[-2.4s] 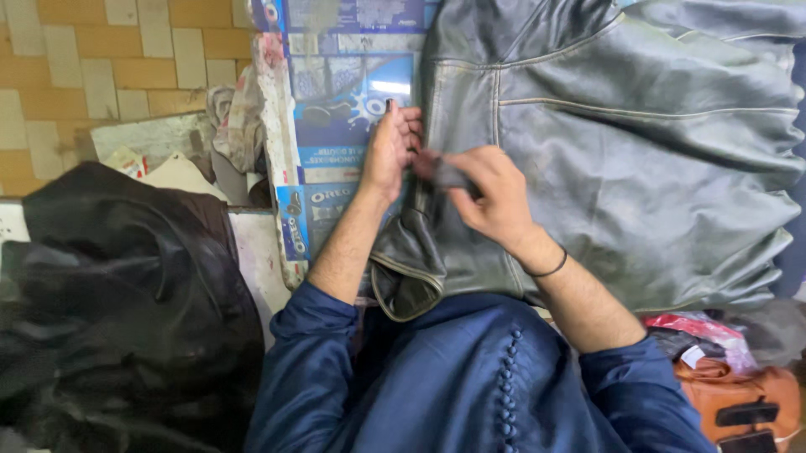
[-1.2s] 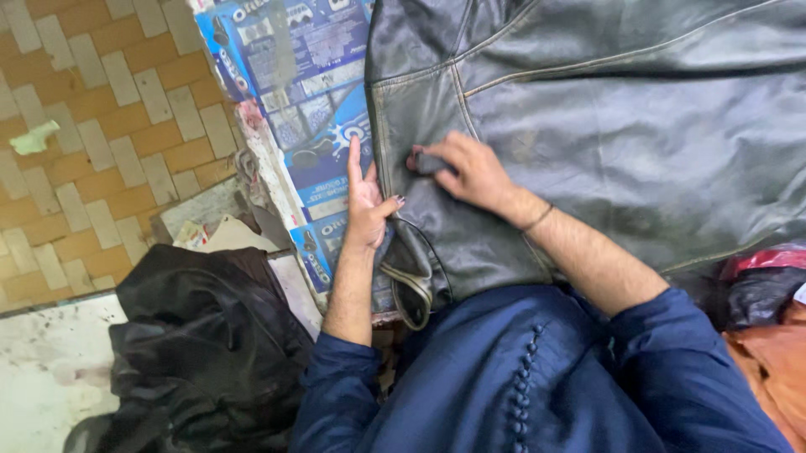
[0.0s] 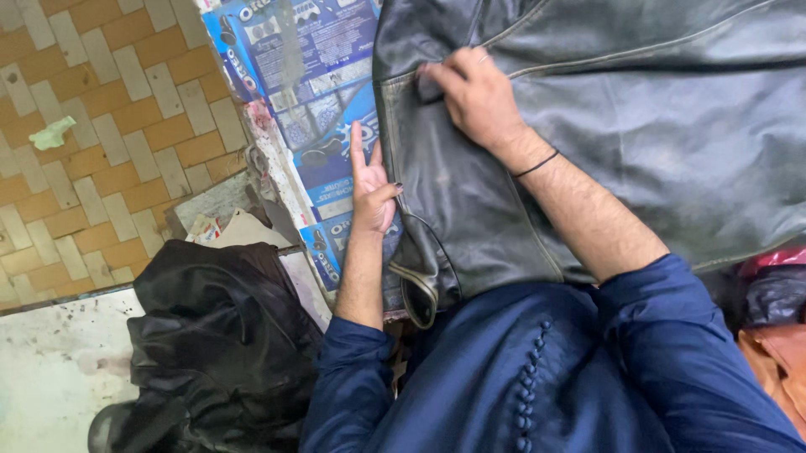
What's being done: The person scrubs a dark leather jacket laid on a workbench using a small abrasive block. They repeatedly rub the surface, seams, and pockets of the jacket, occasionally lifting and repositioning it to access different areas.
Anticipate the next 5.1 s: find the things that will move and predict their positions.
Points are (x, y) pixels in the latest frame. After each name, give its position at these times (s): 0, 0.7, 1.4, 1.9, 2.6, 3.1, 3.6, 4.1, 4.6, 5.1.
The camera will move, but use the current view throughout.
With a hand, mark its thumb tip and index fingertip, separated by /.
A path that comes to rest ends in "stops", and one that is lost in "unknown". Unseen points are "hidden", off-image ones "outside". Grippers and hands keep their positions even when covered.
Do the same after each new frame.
orange and maroon abrasive block: (431, 84) (482, 205) (433, 216) (483, 252) (434, 175) (487, 237) (466, 134) (496, 218) (449, 187) (467, 163)
left hand: (400, 192)/(355, 117) (430, 241)/(373, 195) (412, 236)/(373, 194) (412, 238)/(374, 206) (391, 274)/(373, 257) (386, 212)/(367, 194) (382, 93)/(346, 56) (379, 97)/(347, 65) (367, 92)/(343, 62) (361, 89)/(343, 61)
right hand: (445, 104)/(423, 86) (503, 204)/(485, 178) (459, 206)/(442, 193) (502, 250)/(476, 236) (445, 186)/(421, 183) (511, 235)/(490, 213) (475, 149)/(467, 125) (503, 232)/(495, 210) (465, 203)/(446, 180) (489, 163)/(483, 138)

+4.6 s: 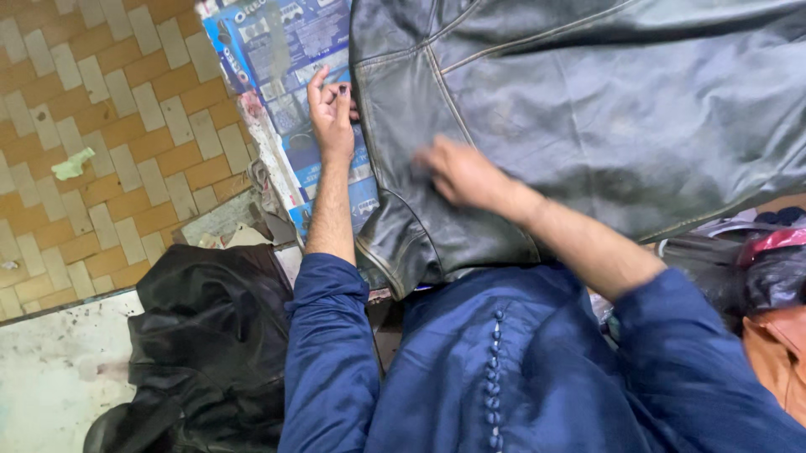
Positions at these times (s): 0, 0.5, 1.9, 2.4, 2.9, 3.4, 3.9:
dark green leather jacket: (579, 113) (579, 113) (624, 48) (518, 10) (554, 28) (582, 9) (588, 48)
orange and maroon abrasive block: (426, 164) (440, 139) (640, 165) (627, 71) (634, 74) (770, 3) outside
right hand: (442, 179)/(422, 156) (461, 138)/(452, 114) (655, 154)/(665, 133) (642, 65)/(649, 36) (644, 64)/(642, 46) outside outside

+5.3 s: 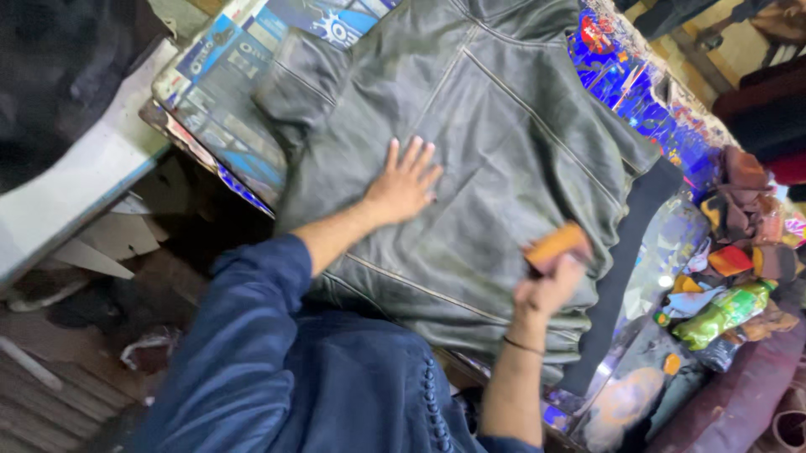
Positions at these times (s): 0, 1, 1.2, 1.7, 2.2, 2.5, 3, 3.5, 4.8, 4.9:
orange and maroon abrasive block: (558, 249) (452, 47) (444, 7) (474, 16) (461, 17) (520, 156) (488, 282) (668, 396) (667, 407) (665, 413)
left hand: (433, 189)/(435, 155) (436, 17)/outside (432, 25)/outside (429, 27)/outside (425, 21)/outside (424, 16)/outside (419, 24)/outside (439, 223)/(445, 185) (435, 220)/(436, 186) (433, 219)/(434, 186)
right hand: (573, 258)/(579, 243) (456, 71)/(462, 43) (447, 31)/outside (469, 29)/(468, 5) (472, 39)/(470, 10) (511, 165)/(526, 149) (500, 293)/(510, 287) (674, 394)/(689, 398) (660, 407)/(675, 407) (653, 412)/(670, 413)

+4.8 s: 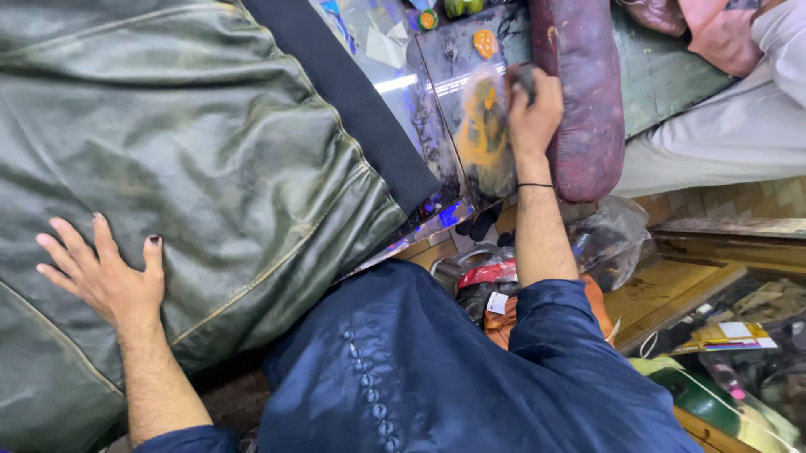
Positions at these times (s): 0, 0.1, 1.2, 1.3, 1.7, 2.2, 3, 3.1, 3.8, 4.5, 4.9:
dark green leather jacket: (139, 176) (139, 176) (139, 176) (139, 176) (139, 176) (139, 176) (139, 176) (139, 176) (99, 197) (81, 207) (91, 196)
orange and maroon abrasive block: (520, 86) (523, 93) (489, 68) (484, 64) (457, 99) (480, 77) (480, 101) (506, 55) (411, 110) (366, 63) (419, 34)
left hand: (156, 242)/(104, 223) (156, 242)/(104, 225) (160, 242)/(107, 223) (160, 240)/(106, 221) (161, 244)/(110, 225) (162, 239)/(112, 224) (168, 231)/(109, 210) (168, 228)/(103, 206) outside outside outside
right hand: (517, 92)/(525, 77) (516, 104)/(526, 88) (480, 79)/(477, 69) (484, 73)/(488, 57) (465, 92)/(464, 82) (475, 79)/(480, 67) (467, 112)/(484, 104) (481, 73)/(485, 59) (419, 104)/(412, 81) (362, 45)/(373, 25) (421, 6)/outside

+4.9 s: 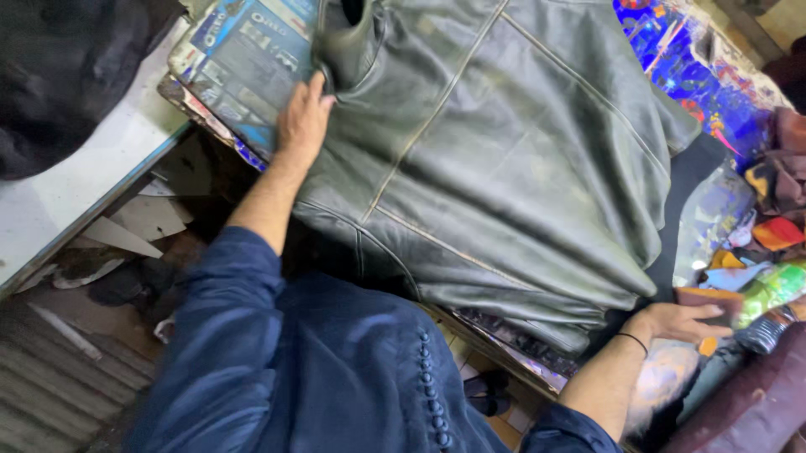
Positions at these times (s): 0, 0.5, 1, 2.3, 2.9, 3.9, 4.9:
orange and maroon abrasive block: (709, 306) (585, 237) (452, 183) (392, 90) (380, 125) (420, 108) (360, 108)
left hand: (335, 95)/(321, 65) (404, 195)/(399, 150) (330, 136)/(326, 107) (313, 142)/(327, 91) (314, 139)/(328, 88) (316, 138)/(330, 88) (314, 100)/(326, 78)
right hand: (743, 304)/(762, 332) (596, 255)/(592, 224) (467, 184)/(469, 168) (384, 112)/(387, 86) (384, 137)/(372, 118) (414, 128)/(406, 103) (369, 132)/(351, 107)

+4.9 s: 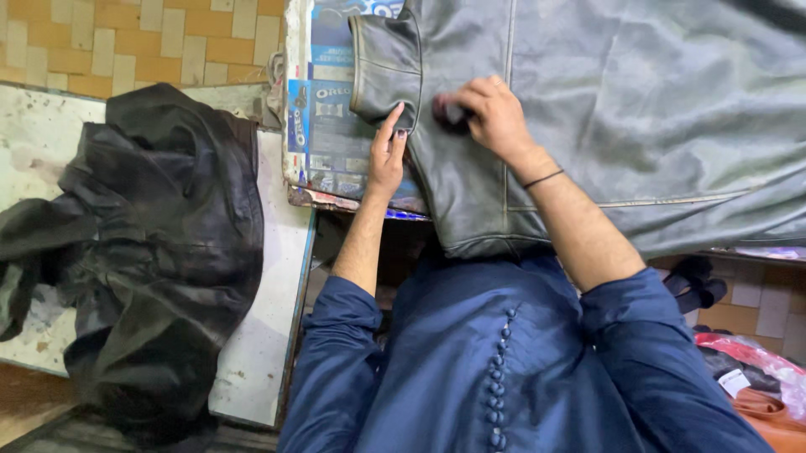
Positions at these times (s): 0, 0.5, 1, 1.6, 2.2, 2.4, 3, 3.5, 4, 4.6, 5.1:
orange and maroon abrasive block: (451, 111) (475, 122) (467, 143) (430, 176) (454, 153) (435, 182) (442, 145) (500, 176) (472, 157) (456, 148) (476, 184)
left hand: (403, 130)/(401, 104) (405, 128)/(405, 101) (446, 176)/(425, 154) (464, 178)/(434, 143) (470, 183)/(436, 145) (472, 182)/(435, 143) (470, 177)/(435, 136) (464, 209)/(444, 195) (484, 203)/(460, 195) (487, 203)/(452, 186) (501, 229)/(447, 217)
right hand: (470, 126)/(444, 115) (497, 140)/(471, 118) (469, 148)/(463, 128) (455, 176)/(421, 168) (476, 161)/(447, 155) (461, 165)/(433, 168) (471, 123)/(436, 136) (521, 172)/(497, 157) (483, 165)/(453, 174) (470, 153)/(445, 166) (489, 187)/(464, 197)

